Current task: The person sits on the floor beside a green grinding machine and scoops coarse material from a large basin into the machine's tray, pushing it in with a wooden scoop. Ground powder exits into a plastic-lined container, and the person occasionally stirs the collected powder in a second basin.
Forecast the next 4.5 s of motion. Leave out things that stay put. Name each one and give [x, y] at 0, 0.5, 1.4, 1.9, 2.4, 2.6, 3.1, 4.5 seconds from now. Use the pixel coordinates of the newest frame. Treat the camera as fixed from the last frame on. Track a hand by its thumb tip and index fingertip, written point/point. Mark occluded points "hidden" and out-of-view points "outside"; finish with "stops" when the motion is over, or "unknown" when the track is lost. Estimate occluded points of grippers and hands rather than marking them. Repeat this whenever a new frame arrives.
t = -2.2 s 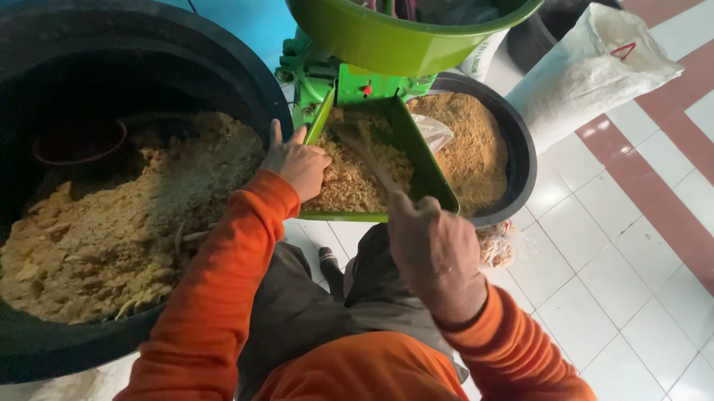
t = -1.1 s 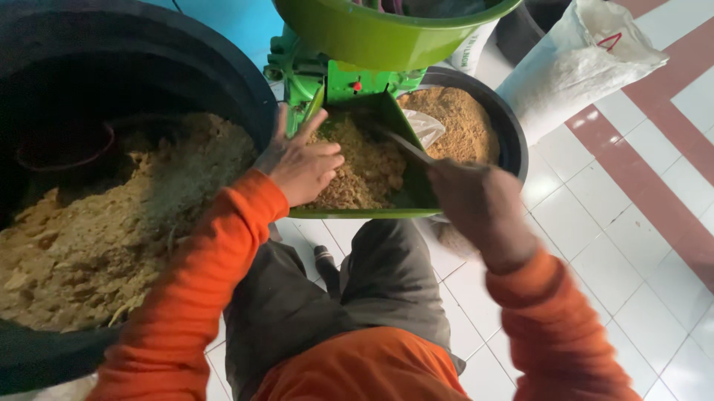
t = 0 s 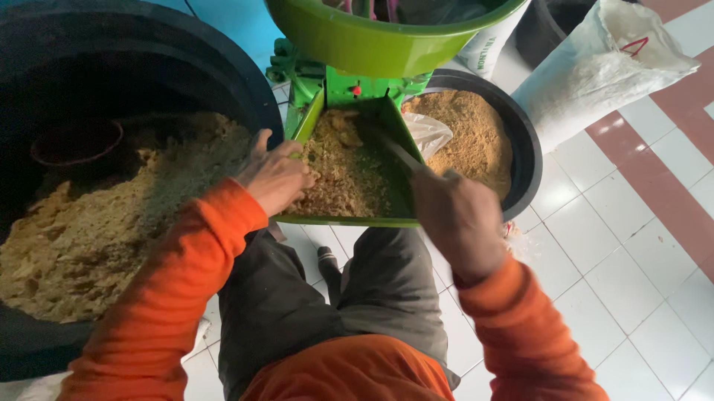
wooden spatula: [411, 163] [386, 187] [395, 193] [364, 201] [374, 201] [385, 188] [402, 181] [263, 117]
left hand: [293, 193]/[306, 189] [299, 175]/[314, 165] [315, 188]/[321, 178] [316, 183]/[328, 168] [313, 186]/[319, 175] [312, 185]/[319, 178] [321, 169]/[331, 169] [319, 136]/[315, 128]
right hand: [419, 185]/[423, 186] [406, 216]/[401, 213] [403, 213]/[401, 209] [380, 231]/[379, 222] [378, 226]/[378, 221] [383, 209]/[382, 204] [410, 202]/[408, 192] [339, 207]/[345, 229]

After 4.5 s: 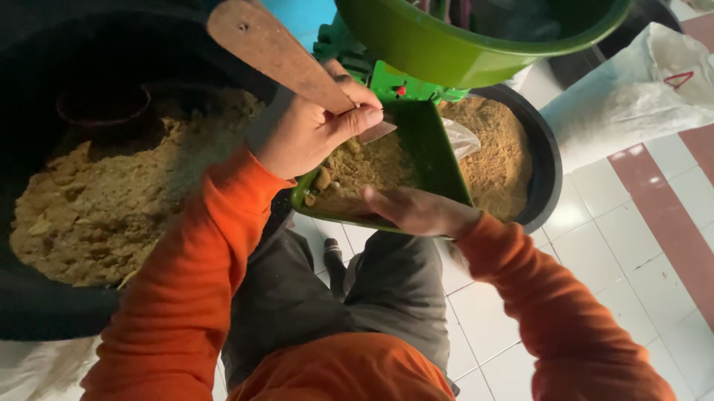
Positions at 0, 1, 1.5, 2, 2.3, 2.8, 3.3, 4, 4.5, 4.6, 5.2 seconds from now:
wooden spatula: [324, 89] [281, 91] [290, 98] [289, 104] [286, 106] [296, 107] [431, 147] [463, 189] [467, 181] [477, 189] [459, 192]
left hand: [378, 117]/[375, 108] [341, 112]/[336, 100] [345, 120]/[337, 110] [344, 121]/[339, 112] [342, 123]/[334, 114] [357, 130]/[347, 118] [414, 172]/[433, 144] [364, 136]/[364, 135] [362, 128]/[362, 129] [370, 118]/[373, 118] [256, 265]/[264, 252]
right hand: [372, 192]/[371, 215] [338, 177]/[316, 179] [367, 187]/[338, 196] [387, 181]/[369, 180] [387, 201]/[397, 178] [402, 145]/[406, 141] [460, 200]/[508, 140] [487, 209]/[506, 211] [485, 206]/[500, 203] [508, 226]/[525, 226] [481, 232]/[493, 234]

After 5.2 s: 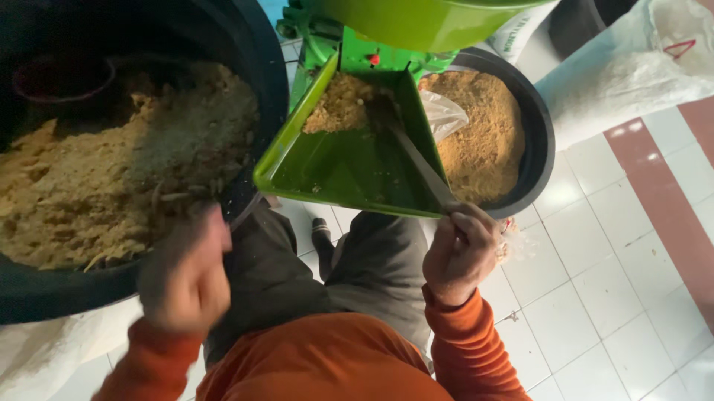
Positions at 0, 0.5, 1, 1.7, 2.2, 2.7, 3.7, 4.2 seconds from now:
wooden spatula: [424, 167] [421, 153] [414, 157] [432, 174] [393, 165] [411, 163] [484, 176] [488, 172]
left hand: [214, 244]/[218, 231] [154, 337]/[148, 315] [220, 133]/[220, 115] [135, 230]/[131, 199] [317, 153]/[328, 132] [344, 110]/[343, 118] [342, 142]/[354, 127] [456, 158]/[457, 151]
right hand: [447, 209]/[457, 211] [463, 203]/[471, 200] [464, 213]/[468, 209] [474, 223]/[479, 222] [394, 196]/[399, 188] [418, 201]/[426, 196] [588, 265]/[579, 263] [530, 197]/[524, 200]

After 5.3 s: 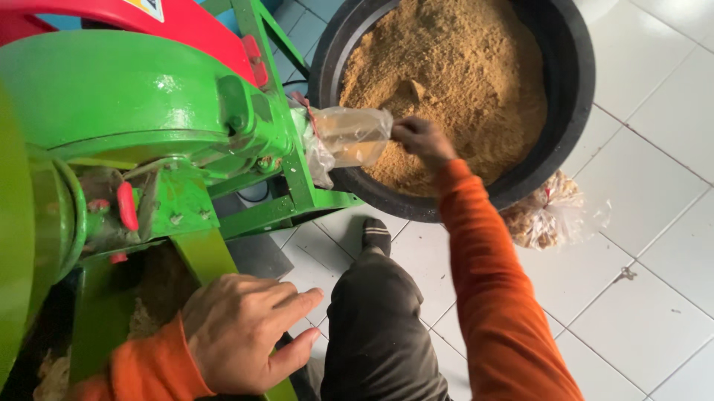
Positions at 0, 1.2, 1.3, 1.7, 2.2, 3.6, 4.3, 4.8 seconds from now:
wooden spatula: [385, 131] [409, 132] [407, 133] [412, 135] [417, 138] [408, 192] [425, 136] [420, 190]
left hand: [310, 335]/[314, 297] [302, 346]/[302, 303] [300, 347]/[299, 304] [293, 351]/[295, 306] [295, 356]/[289, 313] [361, 139]/[371, 127] [359, 135]/[371, 118] [352, 139]/[382, 124]
right hand: [393, 124]/[390, 128] [442, 127]/[437, 123] [438, 129]/[432, 125] [304, 123]/[298, 119] [465, 131]/[462, 129] [433, 206]/[432, 189] [444, 159]/[439, 133] [448, 213]/[439, 190]

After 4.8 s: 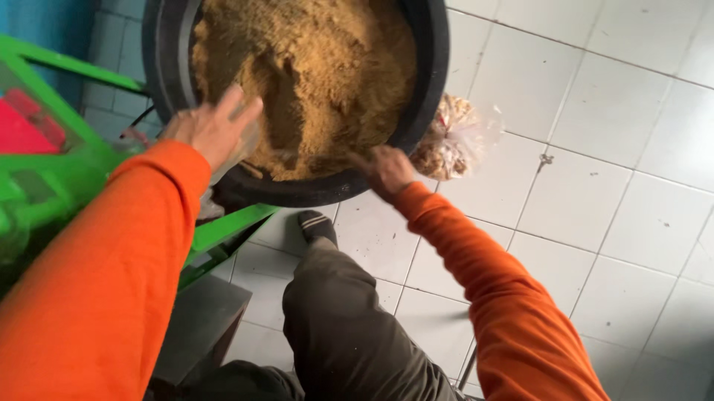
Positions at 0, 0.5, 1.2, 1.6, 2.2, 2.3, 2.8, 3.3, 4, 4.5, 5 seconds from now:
wooden spatula: [329, 157] [282, 161] [320, 141] [293, 83] [328, 84] [335, 87] [361, 115] [336, 158] outside outside outside
left hand: [225, 136]/[251, 107] [220, 137]/[233, 130] [251, 305]/[236, 241] outside/[242, 387] outside/[232, 390] outside/[230, 393] outside outside outside outside outside
right hand: [366, 168]/[348, 149] [324, 178]/[304, 157] [348, 150]/[336, 133] [312, 78]/[313, 74] [364, 132]/[366, 118] [370, 137]/[373, 122] [391, 171]/[386, 142] [459, 226]/[449, 201] outside outside outside

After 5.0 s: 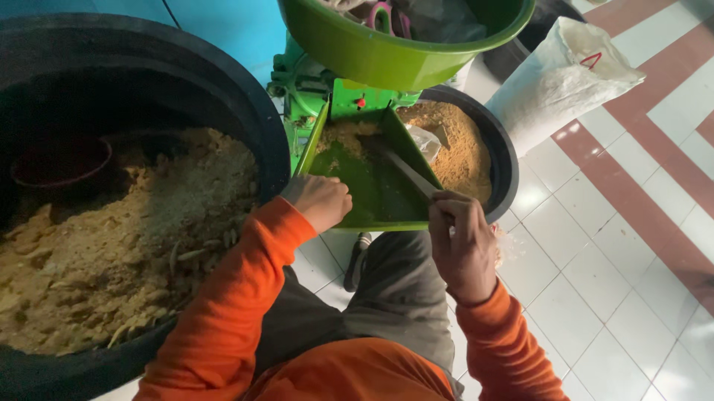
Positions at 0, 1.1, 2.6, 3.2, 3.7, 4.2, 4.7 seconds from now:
wooden spatula: [413, 175] [407, 177] [409, 162] [425, 170] [419, 164] [413, 159] [410, 165]
small maroon bowl: [61, 162] [61, 162] [61, 162] [74, 160] outside [46, 160] [161, 127]
left hand: [348, 201]/[335, 206] [349, 194]/[330, 204] [303, 215]/[306, 191] [68, 156]/[27, 174] outside [80, 166]/[41, 133] [165, 132]/[158, 106]
right hand: [441, 214]/[450, 213] [428, 207]/[437, 204] [440, 198]/[444, 194] [479, 196]/[483, 192] unknown

